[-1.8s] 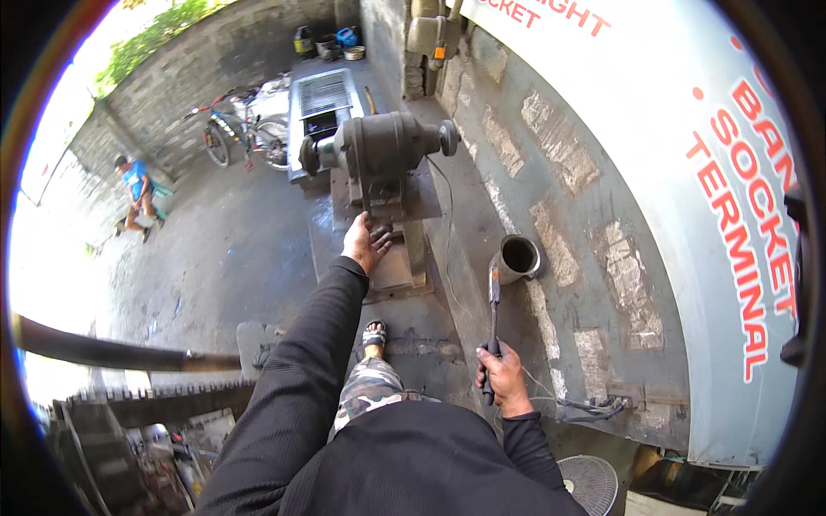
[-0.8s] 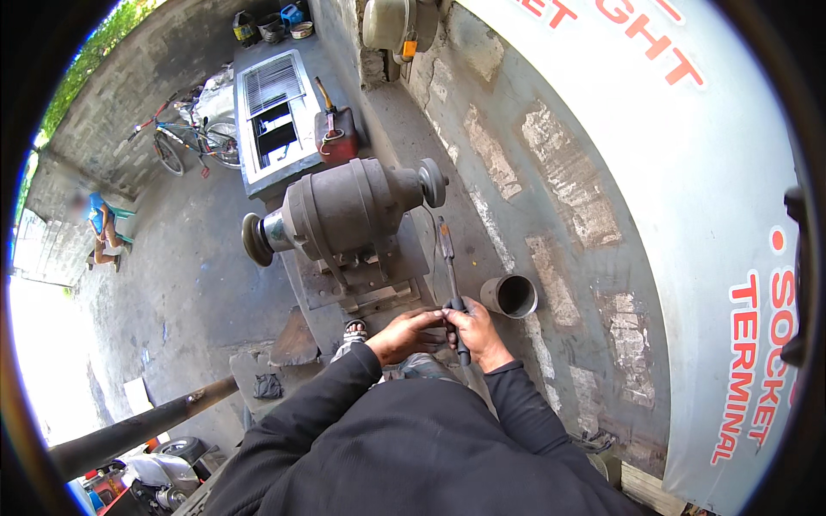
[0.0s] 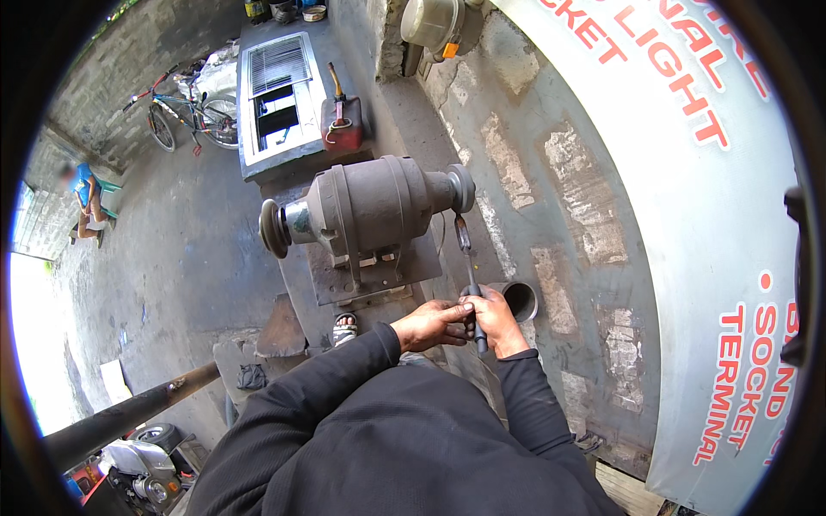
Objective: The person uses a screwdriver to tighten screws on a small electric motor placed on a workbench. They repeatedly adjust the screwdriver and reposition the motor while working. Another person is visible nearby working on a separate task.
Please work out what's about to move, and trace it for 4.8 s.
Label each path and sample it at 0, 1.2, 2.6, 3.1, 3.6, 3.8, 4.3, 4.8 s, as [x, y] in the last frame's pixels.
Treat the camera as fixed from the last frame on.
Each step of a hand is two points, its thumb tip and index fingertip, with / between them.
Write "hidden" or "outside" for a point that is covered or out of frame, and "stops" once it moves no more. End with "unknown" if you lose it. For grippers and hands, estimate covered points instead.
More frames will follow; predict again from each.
black-handled soldering iron: [471, 283] [468, 282] [467, 284] [473, 283] [485, 329] [472, 375] [422, 478] outside
left hand: [467, 304]/[471, 311] [466, 306]/[466, 313] [461, 308]/[462, 320] [468, 319]/[469, 319] [378, 273]/[381, 274] [367, 258]/[368, 257] [343, 225]/[332, 212] [454, 409]/[449, 400]
right hand: [465, 297]/[460, 300] [463, 299]/[459, 301] [459, 299]/[455, 300] [465, 305]/[463, 307] [467, 374]/[467, 364] [456, 408]/[463, 403] [402, 490]/[399, 489] outside

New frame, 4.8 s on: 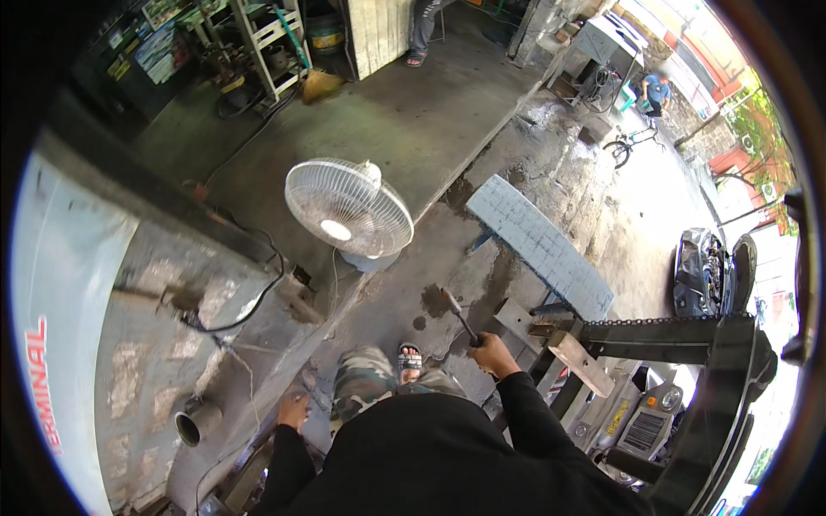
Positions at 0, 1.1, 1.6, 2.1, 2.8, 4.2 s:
black-handled soldering iron: [462, 319] [517, 127] [544, 86] [553, 54] [529, 5] outside
left hand: [307, 395]/[305, 397] [399, 227]/[401, 232] [392, 101]/[393, 106] [438, 37]/[438, 40] [456, 35]/[455, 39] [463, 6]/[466, 10]
right hand: [470, 352]/[474, 350] [513, 136]/[518, 139] [539, 91]/[544, 94] [551, 55]/[554, 61] [532, 7]/[535, 10] outside/[475, 2]

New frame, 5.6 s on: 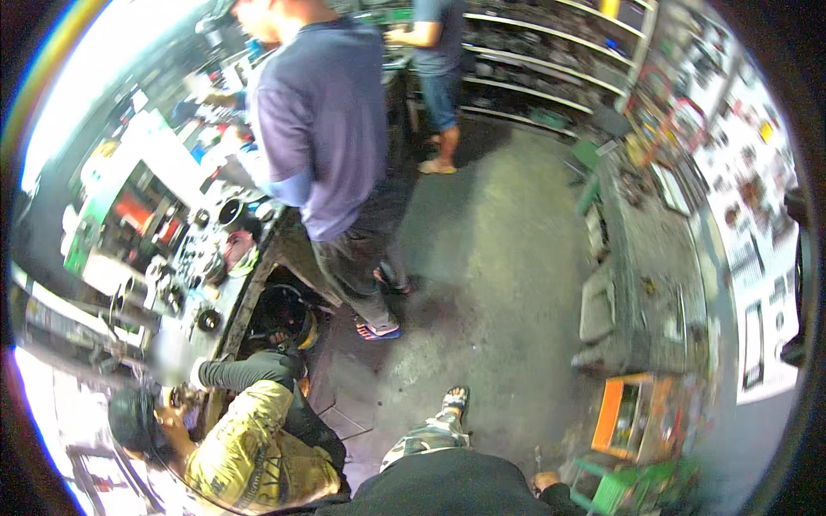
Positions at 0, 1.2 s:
left hand: [365, 465]/[368, 475] [431, 472]/[432, 472]
right hand: [528, 482]/[530, 484] [269, 308]/[263, 305]

